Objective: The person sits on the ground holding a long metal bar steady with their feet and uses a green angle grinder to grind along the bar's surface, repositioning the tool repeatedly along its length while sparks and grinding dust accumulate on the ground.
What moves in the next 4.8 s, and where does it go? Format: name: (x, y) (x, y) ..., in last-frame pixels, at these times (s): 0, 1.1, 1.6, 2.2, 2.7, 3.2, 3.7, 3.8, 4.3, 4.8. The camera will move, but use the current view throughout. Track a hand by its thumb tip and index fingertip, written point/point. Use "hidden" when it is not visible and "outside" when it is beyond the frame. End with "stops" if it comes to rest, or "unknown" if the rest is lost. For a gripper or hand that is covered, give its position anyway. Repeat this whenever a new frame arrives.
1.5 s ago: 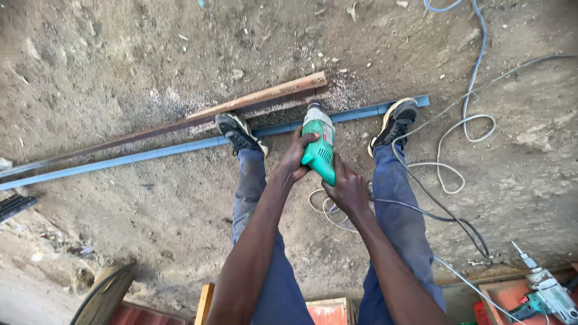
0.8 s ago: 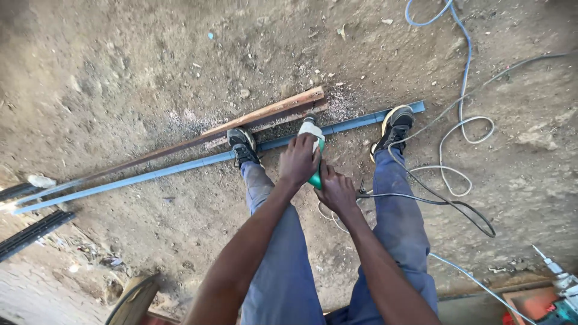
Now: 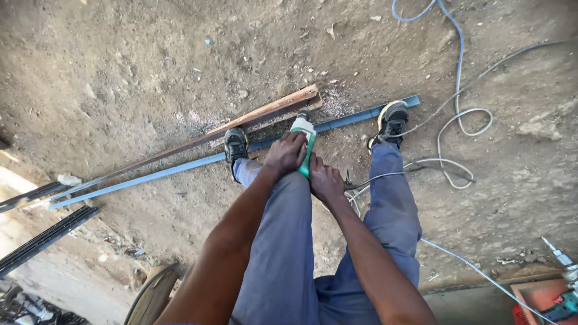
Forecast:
left hand: (305, 148)/(303, 146) (299, 141)/(299, 138) (300, 144)/(300, 142) (298, 142)/(298, 141) (299, 139)/(299, 136) (297, 137)/(297, 134) (294, 131)/(297, 128) (295, 132)/(296, 130) (297, 139)/(297, 136) (297, 139)/(299, 135)
right hand: (314, 176)/(313, 155) (311, 174)/(309, 153) (312, 175)/(310, 156) (310, 174)/(309, 154) (311, 173)/(309, 153) (311, 171)/(309, 151) (307, 166)/(308, 148) (305, 166)/(306, 148) (308, 170)/(307, 153) (311, 171)/(308, 153)

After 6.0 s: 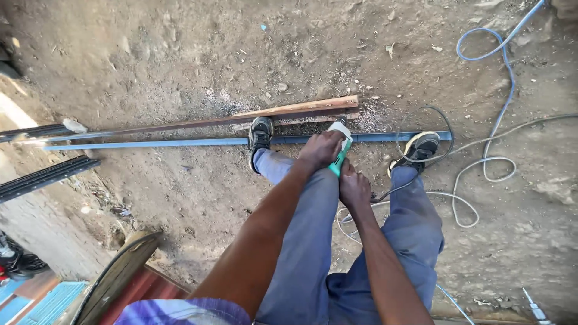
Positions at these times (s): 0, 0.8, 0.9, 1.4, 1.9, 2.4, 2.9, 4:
green and white power drill: (340, 144) (337, 139) (337, 139) (337, 138) (335, 136) (323, 133) (331, 132) (335, 135)
left hand: (340, 143)/(342, 139) (353, 146)/(325, 139) (353, 146)/(326, 139) (352, 145)/(325, 138) (347, 144)/(323, 135) (335, 138)/(324, 132) (342, 140)/(328, 144) (346, 144)/(331, 142)
right hand: (347, 177)/(347, 161) (340, 176)/(343, 161) (341, 174)/(343, 160) (341, 175)/(342, 161) (340, 173)/(341, 160) (336, 170)/(338, 167) (343, 167)/(347, 160) (345, 167)/(351, 163)

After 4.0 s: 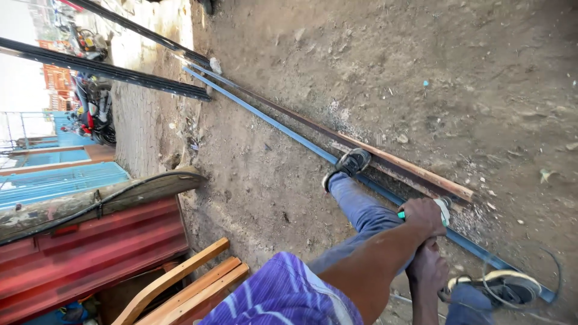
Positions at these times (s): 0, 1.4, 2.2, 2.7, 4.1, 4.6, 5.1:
green and white power drill: (433, 214) (384, 240) (379, 210) (397, 206) (410, 208) stops
left hand: (444, 230)/(427, 217) (398, 258)/(381, 223) (381, 217)/(374, 195) (407, 218)/(390, 195) (418, 220)/(402, 196) stops
right hand: (420, 248)/(429, 249) (366, 274)/(391, 257) (351, 238)/(372, 233) (370, 238)/(391, 228) (387, 239)/(400, 231) (385, 239)/(401, 230) (390, 240)/(396, 231)

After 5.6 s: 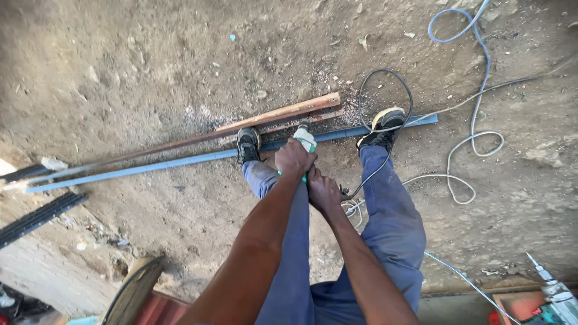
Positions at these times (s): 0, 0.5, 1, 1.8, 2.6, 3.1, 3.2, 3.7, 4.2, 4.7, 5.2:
right hand: (313, 182)/(313, 177) (315, 181)/(314, 170) (315, 185)/(315, 171) (314, 184)/(315, 174) (314, 181)/(315, 166) (315, 184)/(315, 169) (315, 184)/(317, 167) (316, 184)/(318, 164) stops

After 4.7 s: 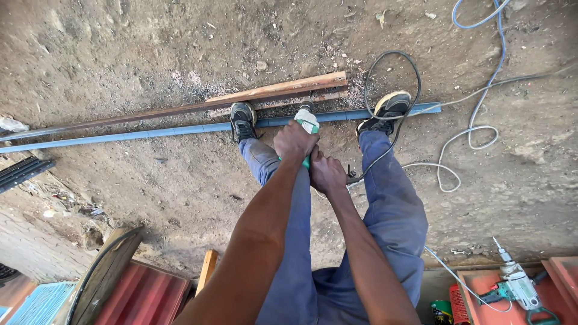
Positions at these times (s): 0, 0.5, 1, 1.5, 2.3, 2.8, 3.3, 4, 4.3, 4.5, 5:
green and white power drill: (305, 128) (306, 126) (307, 127) (306, 127) (306, 129) (285, 164) (277, 146) (277, 136) stops
left hand: (320, 135)/(295, 131) (320, 133)/(295, 129) (319, 134)/(296, 129) (320, 135)/(296, 130) (315, 134)/(297, 131) (300, 170)/(274, 162) (287, 151)/(267, 142) (292, 141)/(267, 135) stops
right hand: (316, 169)/(319, 148) (317, 166)/(319, 147) (316, 166)/(318, 147) (318, 164)/(319, 146) (320, 161)/(319, 146) (290, 202)/(297, 180) (276, 186)/(287, 163) (281, 173)/(288, 150) stops

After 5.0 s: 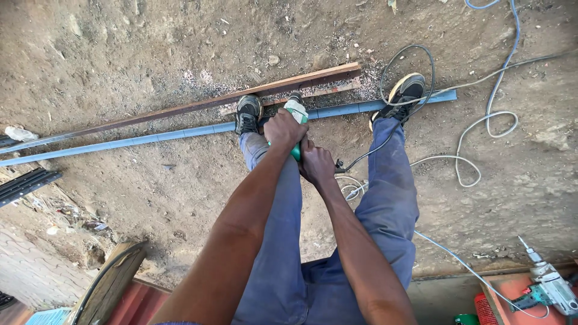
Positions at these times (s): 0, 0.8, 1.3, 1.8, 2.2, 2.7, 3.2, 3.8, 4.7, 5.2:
left hand: (308, 125)/(285, 120) (312, 121)/(286, 118) (308, 121)/(287, 118) (299, 121)/(282, 119) (305, 121)/(285, 116) (307, 119)/(284, 115) (309, 116)/(285, 113) (313, 112)/(286, 112) (308, 118)/(284, 116) (308, 115)/(284, 114)
right hand: (301, 162)/(305, 140) (309, 156)/(307, 140) stops

